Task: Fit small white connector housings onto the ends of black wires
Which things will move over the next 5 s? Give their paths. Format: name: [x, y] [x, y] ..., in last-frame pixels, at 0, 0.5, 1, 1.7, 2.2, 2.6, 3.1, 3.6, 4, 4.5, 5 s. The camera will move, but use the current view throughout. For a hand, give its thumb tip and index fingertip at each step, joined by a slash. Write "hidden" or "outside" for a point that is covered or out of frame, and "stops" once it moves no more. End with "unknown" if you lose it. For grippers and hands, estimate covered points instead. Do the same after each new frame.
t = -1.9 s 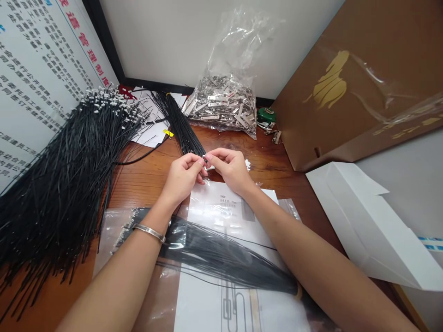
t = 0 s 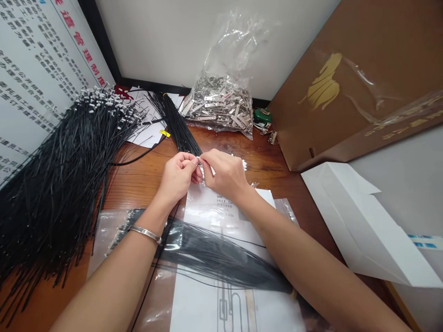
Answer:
thin black wire: [163, 245] [159, 253] [159, 254] [164, 251] [165, 250] [165, 249] [165, 249] [164, 248] [168, 247] [168, 247] [167, 244]
right hand: [203, 161]/[203, 168] [205, 155]/[208, 169] [204, 163]/[209, 169] [205, 162]/[208, 171] [209, 161]/[205, 167] [208, 162]/[200, 158] [206, 156]/[206, 165] [207, 160]/[199, 160] stops

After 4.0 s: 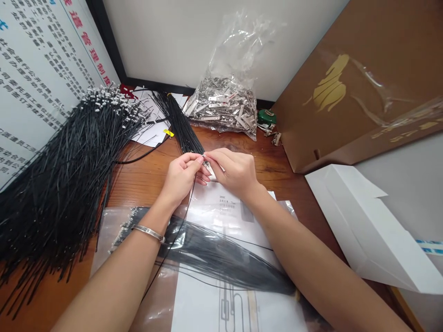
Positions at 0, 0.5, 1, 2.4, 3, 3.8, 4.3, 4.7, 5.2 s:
thin black wire: [171, 244] [170, 244] [170, 241] [168, 243] [168, 241] [171, 239] [173, 231] [169, 232] [166, 236]
right hand: [209, 157]/[203, 158] [210, 158]/[203, 159] [212, 158]/[202, 157] [206, 159]/[203, 164] [207, 160]/[204, 171] [206, 158]/[201, 163] [211, 151]/[212, 167] [208, 155]/[210, 167] [206, 155]/[208, 167]

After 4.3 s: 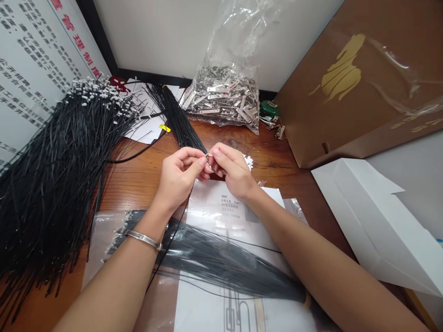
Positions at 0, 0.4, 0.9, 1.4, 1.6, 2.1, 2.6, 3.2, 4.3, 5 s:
thin black wire: [171, 241] [166, 242] [164, 246] [162, 250] [163, 254] [163, 254] [164, 255] [164, 255] [161, 262] [160, 265]
left hand: [213, 159]/[205, 161] [212, 158]/[204, 163] [211, 157]/[203, 161] [209, 157]/[202, 161] [209, 154]/[202, 158] [212, 156]/[205, 161] [207, 155]/[204, 160] [210, 158]/[208, 161] [208, 162]/[207, 173] [210, 164]/[211, 172]
right hand: [211, 150]/[213, 167] [208, 155]/[211, 167] [206, 155]/[208, 167] [205, 157]/[207, 167] [207, 150]/[208, 168] [207, 158]/[217, 165] [208, 159]/[218, 164] [211, 160]/[226, 162] [211, 161]/[225, 163] [212, 160]/[225, 168]

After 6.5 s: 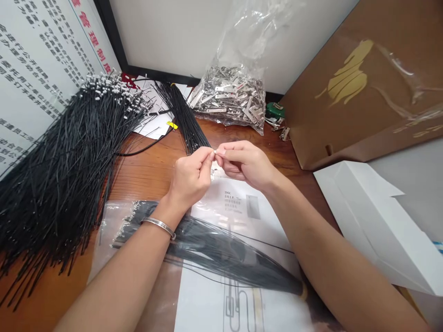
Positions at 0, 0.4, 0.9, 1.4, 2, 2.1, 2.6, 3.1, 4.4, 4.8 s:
thin black wire: [165, 253] [165, 253] [167, 248] [172, 240] [174, 239] [174, 239] [173, 239] [174, 237] [171, 238] [171, 239]
left hand: [211, 157]/[215, 167] [210, 154]/[215, 162] [212, 154]/[212, 165] [215, 150]/[207, 155] [217, 150]/[208, 154] [216, 150]/[208, 154] [215, 150]/[207, 153] [212, 151]/[206, 155] [213, 152]/[214, 153] [217, 155]/[216, 156]
right hand: [215, 155]/[224, 166] [211, 154]/[213, 151] [216, 155]/[208, 154] [217, 153]/[209, 151] [216, 152]/[209, 153] [216, 152]/[210, 153] [213, 152]/[210, 151] [213, 151]/[209, 152] [216, 152]/[215, 154] [222, 152]/[216, 153]

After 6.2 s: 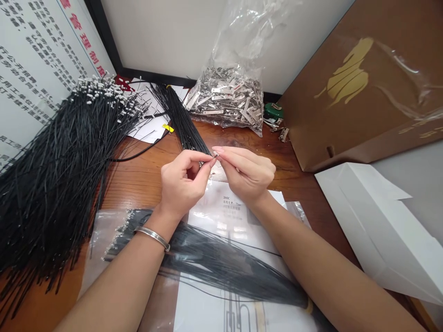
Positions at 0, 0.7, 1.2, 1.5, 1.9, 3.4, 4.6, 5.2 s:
thin black wire: [165, 254] [165, 254] [164, 255] [164, 256] [162, 257] [179, 247] [171, 250] [168, 249]
left hand: [214, 161]/[212, 163] [214, 161]/[220, 159] [216, 161]/[214, 158] [214, 158]/[213, 161] [212, 156]/[212, 156] [213, 154]/[213, 167] [216, 157]/[211, 160] [216, 158]/[212, 161]

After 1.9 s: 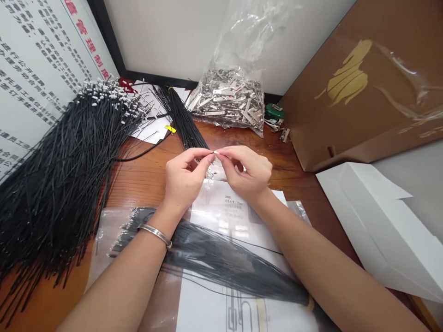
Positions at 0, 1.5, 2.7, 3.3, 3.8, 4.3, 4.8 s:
thin black wire: [166, 254] [183, 245] [175, 247] [171, 246] [179, 245] [220, 237] [227, 240]
left hand: [214, 157]/[214, 157] [215, 155]/[215, 168] [218, 158]/[213, 161] [218, 158]/[214, 161] [211, 153]/[209, 156] [209, 153]/[209, 156] [209, 160]/[212, 163]
right hand: [220, 155]/[216, 157] [220, 157]/[216, 156] [220, 157]/[213, 155] [217, 160]/[208, 157] [205, 163]/[207, 155] [210, 155]/[212, 158] [211, 157]/[213, 161]

